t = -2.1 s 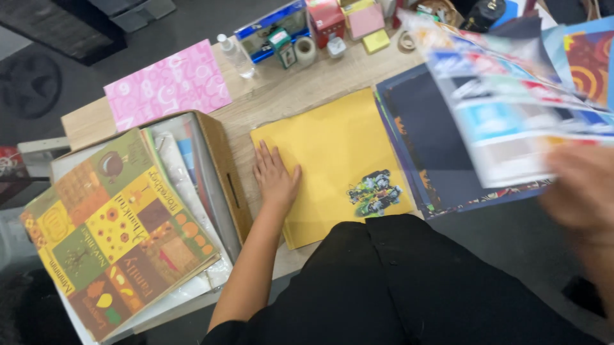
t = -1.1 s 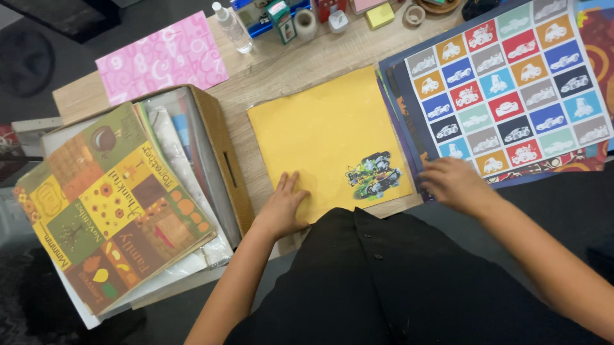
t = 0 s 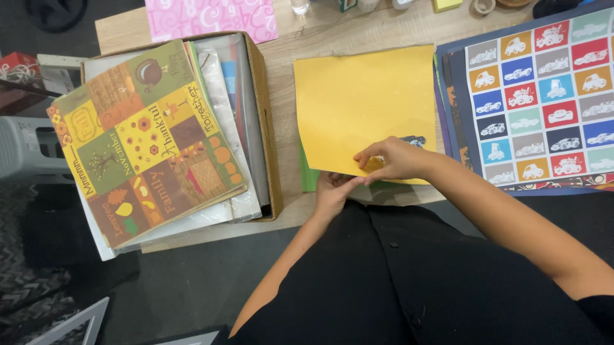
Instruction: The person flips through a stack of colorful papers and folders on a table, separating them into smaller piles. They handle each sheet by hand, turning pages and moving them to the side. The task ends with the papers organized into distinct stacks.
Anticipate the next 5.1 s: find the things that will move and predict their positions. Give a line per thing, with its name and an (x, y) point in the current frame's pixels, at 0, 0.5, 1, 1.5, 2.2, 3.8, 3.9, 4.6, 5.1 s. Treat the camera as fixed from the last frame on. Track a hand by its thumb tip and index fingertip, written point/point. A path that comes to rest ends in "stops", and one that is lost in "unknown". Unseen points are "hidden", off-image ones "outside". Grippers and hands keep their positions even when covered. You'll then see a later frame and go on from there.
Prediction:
yellow sheet with vehicle graphic: (365, 113) (367, 109) (367, 109) (369, 100) (375, 87) hidden (605, 66) (552, 108) (557, 107)
left hand: (367, 177)/(346, 156) (362, 175)/(344, 158) (363, 172)/(346, 159) (371, 194)/(368, 198) (315, 95)/(311, 75) (329, 97)/(309, 78) (335, 122)/(320, 95) (326, 196)/(336, 169) (335, 181)/(334, 184)
right hand: (366, 185)/(363, 168) (361, 177)/(357, 164) (365, 182)/(359, 161) (372, 156)/(363, 154) (388, 131)/(385, 133) unknown

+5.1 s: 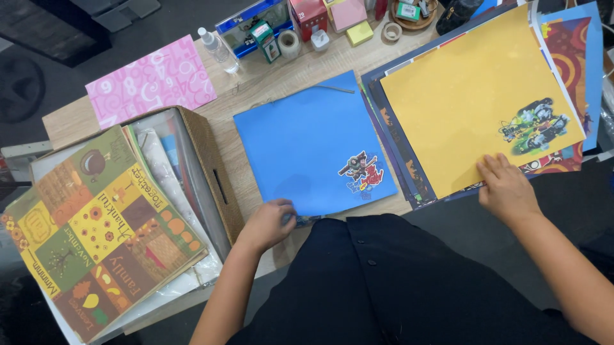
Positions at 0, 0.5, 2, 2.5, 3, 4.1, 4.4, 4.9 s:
yellow sheet with vehicle graphic: (482, 102) (412, 134) stops
blue sheet with character graphic: (315, 146) (309, 140) (319, 109) (419, 82) (550, 46) (485, 101) stops
cartoon collage patterned sheet: hidden (314, 156) (314, 156) (314, 156) (314, 156) (318, 154) (319, 165) (319, 170)
left hand: (294, 217)/(295, 218) (296, 193)/(297, 186) (270, 128)/(245, 116) (271, 131)/(249, 120) (274, 134)/(249, 120) (305, 240)/(305, 203) (297, 242)/(302, 227) (296, 257)/(300, 237)
right hand: (483, 186)/(477, 161) (304, 187)/(296, 171) (346, 103)/(342, 111) unknown

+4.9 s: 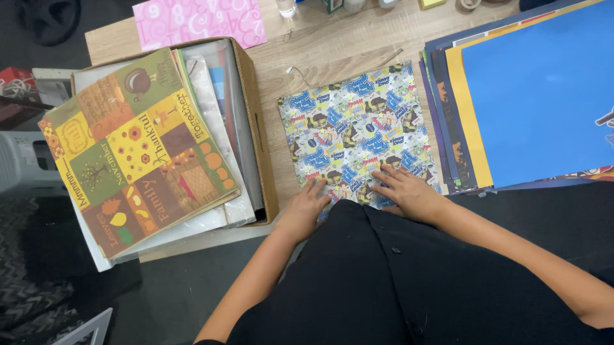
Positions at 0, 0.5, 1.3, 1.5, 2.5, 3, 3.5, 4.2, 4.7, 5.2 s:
cartoon collage patterned sheet: (357, 139) (357, 127) (365, 125) (368, 120) (381, 71) (383, 66) (484, 58) outside (566, 87) (558, 93)
green sheet with character graphic: hidden hidden hidden (322, 178) (372, 124) (372, 124) (372, 124) (372, 124) (372, 124) (364, 138)
left hand: (319, 222)/(326, 202) (324, 180)/(317, 171) (342, 182)/(317, 164) (336, 189)/(314, 171) (326, 97)/(308, 80) (327, 100)/(308, 80) (334, 99)/(309, 83) (353, 161)/(340, 122) (322, 222)/(341, 188) (319, 223)/(330, 204)
right hand: (383, 210)/(371, 188) (354, 192)/(348, 187) (339, 191)/(333, 173) (351, 168)/(348, 168) (419, 62)/(404, 32) (429, 62)/(415, 34) unknown

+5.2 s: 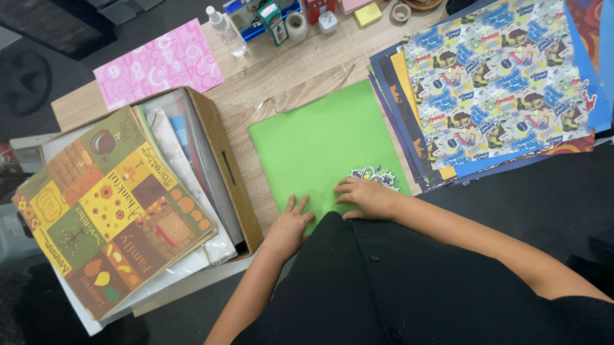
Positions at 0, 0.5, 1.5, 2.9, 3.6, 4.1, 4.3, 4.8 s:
green sheet with character graphic: (326, 151) (324, 152) (305, 133) (293, 68) (337, 135) (330, 122) (331, 122) (352, 113)
red sheet with character graphic: hidden hidden hidden (309, 147) (293, 196) (309, 185) (308, 184) (322, 173)
left hand: (304, 240)/(311, 219) (312, 221)/(313, 215) (327, 190)/(304, 175) (326, 214)/(321, 229) (253, 133)/(258, 124) (253, 134)/(256, 124) (256, 139)/(259, 122) (259, 138)/(268, 128)
right hand: (346, 217)/(340, 201) (328, 219)/(325, 205) (326, 193)/(315, 178) (342, 38)/(330, 41) (414, 168)/(406, 167) (434, 157)/(427, 153) (442, 145)/(433, 144) (467, 123)/(454, 123)

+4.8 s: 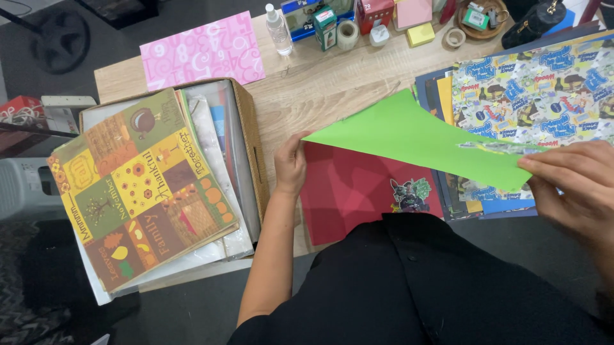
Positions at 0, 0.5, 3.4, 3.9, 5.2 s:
green sheet with character graphic: (417, 139) (448, 148) hidden (539, 127) (528, 122)
red sheet with character graphic: (365, 190) (367, 188) (357, 152) (357, 152) (372, 168)
thin binding glue strip: hidden hidden (365, 86) (365, 86) (360, 101)
left hand: (300, 141)/(311, 132) (299, 138)/(302, 131) (353, 143)/(327, 114) (381, 110)/(370, 81) (382, 89)/(381, 90)
right hand: (530, 167)/(517, 165) (569, 147)/(564, 132) unknown

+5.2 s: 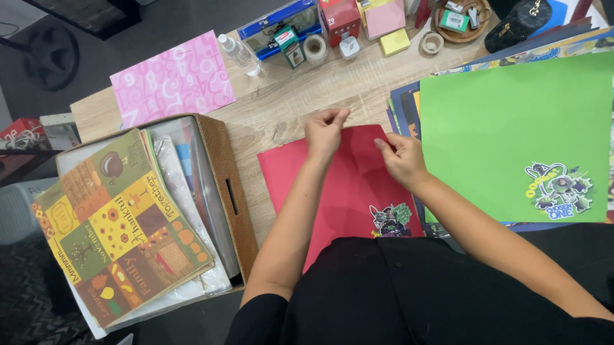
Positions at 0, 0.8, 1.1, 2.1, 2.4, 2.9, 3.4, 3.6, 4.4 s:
red sheet with character graphic: (343, 190) (362, 182) (360, 177) (358, 185) (358, 183) (350, 179) (354, 183) stops
thin binding glue strip: (331, 117) (296, 128) (292, 114) (292, 110) (286, 107) (291, 110) (290, 111) (291, 111) (254, 101)
left hand: (346, 110)/(346, 111) (238, 95)/(235, 94) (290, 136)/(273, 130) (291, 141)/(294, 143) (290, 141)/(293, 144) (308, 150)/(269, 139) (349, 180)/(323, 145) stops
right hand: (379, 140)/(384, 153) (419, 129)/(414, 133) (414, 125)/(412, 124) (309, 115)/(312, 122) (307, 115)/(311, 117) (315, 125)/(312, 124) (310, 126)/(314, 124) (311, 126)/(315, 125) (259, 104)/(253, 104)

